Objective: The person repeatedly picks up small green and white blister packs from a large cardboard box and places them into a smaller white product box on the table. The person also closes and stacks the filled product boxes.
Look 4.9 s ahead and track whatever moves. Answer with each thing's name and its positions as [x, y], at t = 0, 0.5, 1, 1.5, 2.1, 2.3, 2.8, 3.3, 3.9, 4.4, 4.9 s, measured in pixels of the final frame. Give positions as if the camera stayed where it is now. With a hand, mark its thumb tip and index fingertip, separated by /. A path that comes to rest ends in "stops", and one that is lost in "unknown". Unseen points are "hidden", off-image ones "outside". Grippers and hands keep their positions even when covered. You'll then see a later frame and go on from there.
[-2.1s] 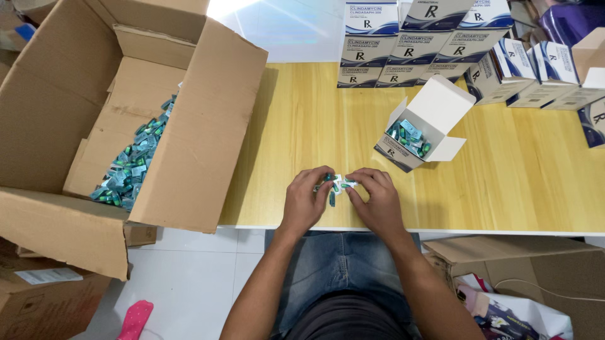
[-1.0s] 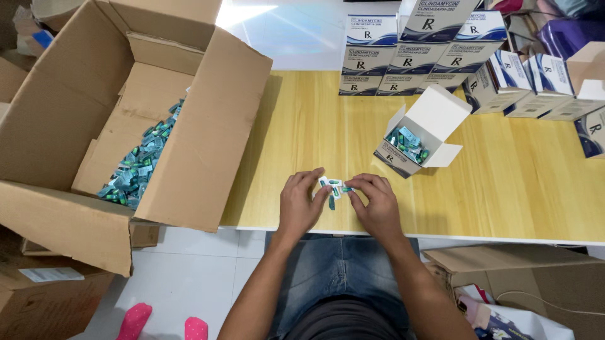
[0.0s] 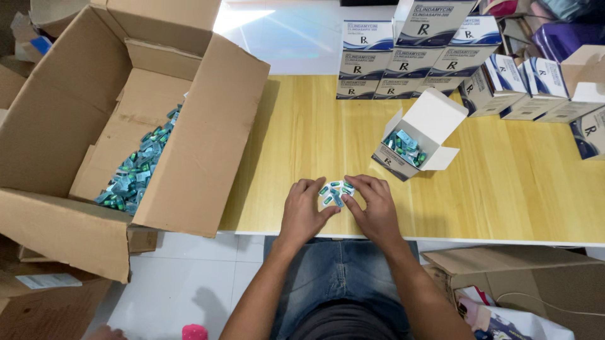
left hand: [337, 210]/[322, 179] [325, 207]/[325, 185] [328, 205]/[326, 187] [331, 207]/[324, 184] [339, 203]/[330, 184] [337, 201]/[332, 190] [336, 208]/[324, 182] [338, 209]/[333, 179] [343, 208]/[337, 185] stops
right hand: [344, 197]/[348, 178] [337, 211]/[344, 201] [341, 206]/[342, 197] [345, 201]/[349, 192] [350, 199]/[351, 186] [351, 197]/[352, 185] [352, 195]/[355, 181] [349, 198]/[349, 183] [351, 197]/[350, 182] [349, 197]/[352, 189] [349, 198]/[350, 189]

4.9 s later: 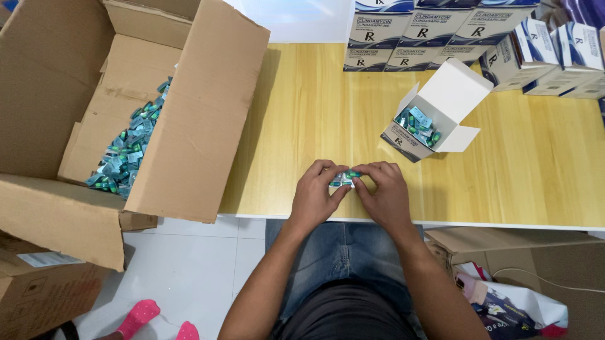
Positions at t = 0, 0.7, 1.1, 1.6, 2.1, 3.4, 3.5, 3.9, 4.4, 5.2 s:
left hand: [350, 187]/[346, 167] [348, 187]/[342, 165] [348, 187]/[344, 176] stops
right hand: [355, 179]/[356, 169] [355, 179]/[353, 165] [355, 181]/[355, 171] [354, 184]/[351, 169] [356, 179]/[354, 170] [360, 178]/[359, 168] [360, 178]/[359, 169] [419, 146]/[421, 142] [365, 187]/[364, 175] [351, 181]/[345, 171]

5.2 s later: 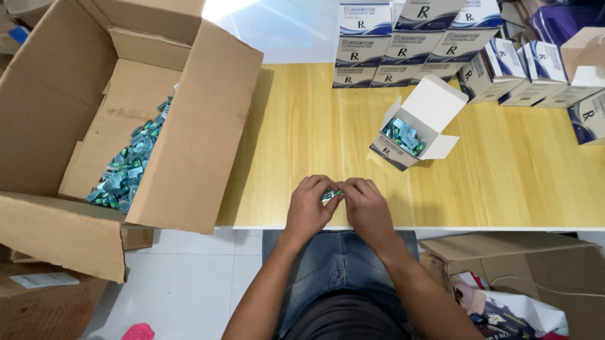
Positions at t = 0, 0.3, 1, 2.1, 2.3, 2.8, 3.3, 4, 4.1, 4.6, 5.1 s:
left hand: [339, 196]/[334, 189] [339, 198]/[330, 176] [328, 196]/[327, 177] [332, 200]/[326, 178] [329, 199]/[327, 179] [328, 197]/[327, 181] [328, 195]/[327, 180] [328, 198]/[330, 182] [329, 198]/[329, 182] [332, 197]/[329, 182] [336, 203]/[336, 184]
right hand: [343, 192]/[337, 183] [419, 142]/[424, 132] [342, 196]/[339, 188] [343, 195]/[347, 180] [343, 195]/[345, 181] [342, 196]/[343, 185] [343, 196]/[342, 181] [341, 197]/[343, 185] [341, 197]/[342, 184] [340, 198]/[342, 189] [344, 192]/[351, 186]

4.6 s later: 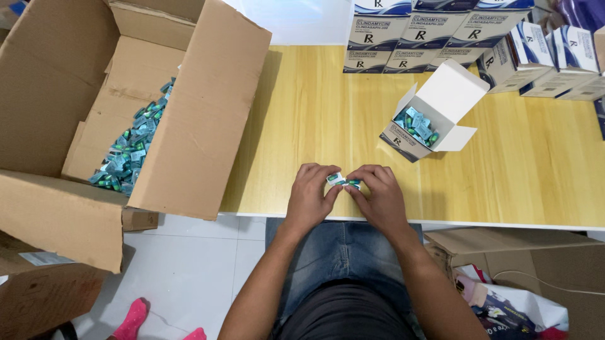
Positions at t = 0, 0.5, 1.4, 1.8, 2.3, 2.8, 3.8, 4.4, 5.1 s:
left hand: [339, 186]/[337, 170] [344, 192]/[344, 173] [341, 188]/[342, 168] [341, 190]/[335, 167] [340, 185]/[334, 166] [343, 190]/[343, 177] [380, 180]/[372, 152] [206, 98]/[172, 67] [163, 189]/[154, 178]
right hand: [348, 187]/[350, 177] [352, 181]/[359, 175] [422, 129]/[441, 118] [347, 189]/[345, 175] [343, 192]/[344, 179] [363, 181]/[365, 173] [440, 133]/[438, 120] [227, 93]/[214, 66] [162, 182]/[139, 155]

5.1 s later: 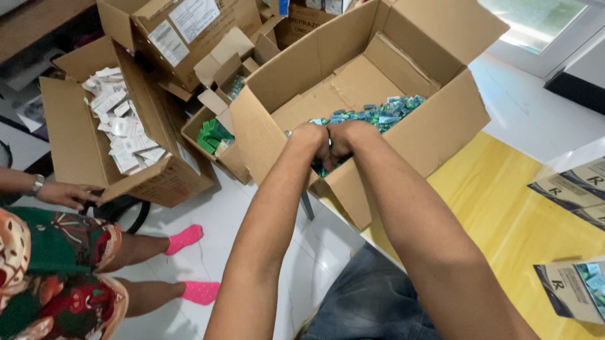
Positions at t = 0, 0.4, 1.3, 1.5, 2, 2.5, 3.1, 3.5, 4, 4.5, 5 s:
large handful of green and white blister packs: hidden [327, 148] [504, 223] [511, 261] [504, 272] [512, 272] [502, 269] [508, 275] [516, 283] [516, 284] [516, 278]
left hand: [323, 172]/[318, 158] [313, 146]/[315, 139] [486, 230]/[492, 209] [485, 261]/[500, 245] [487, 265]/[516, 248] [493, 268]/[529, 248] [464, 302]/[498, 223] [483, 301]/[525, 231] [499, 315]/[532, 256] [505, 311]/[536, 264] [509, 299]/[535, 267]
right hand: [335, 168]/[330, 138] [331, 148]/[329, 133] [508, 227]/[514, 215] [502, 267]/[516, 249] [501, 277]/[517, 259] [505, 275]/[526, 264] [505, 283]/[549, 270] [497, 285]/[544, 269] [534, 291]/[553, 277] [519, 310]/[538, 292] [530, 300]/[540, 289]

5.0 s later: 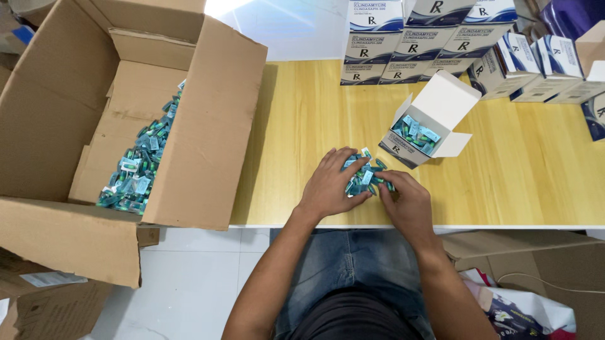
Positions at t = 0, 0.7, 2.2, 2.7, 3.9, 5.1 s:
left hand: [369, 195]/[367, 158] [368, 193]/[370, 167] [361, 192]/[353, 145] [362, 190]/[354, 154] [366, 198]/[356, 156] [367, 197]/[358, 158]
right hand: [380, 186]/[378, 173] [426, 126]/[431, 115] [360, 186]/[358, 162] [363, 170]/[359, 157] [371, 184]/[372, 162] [370, 182]/[372, 161]

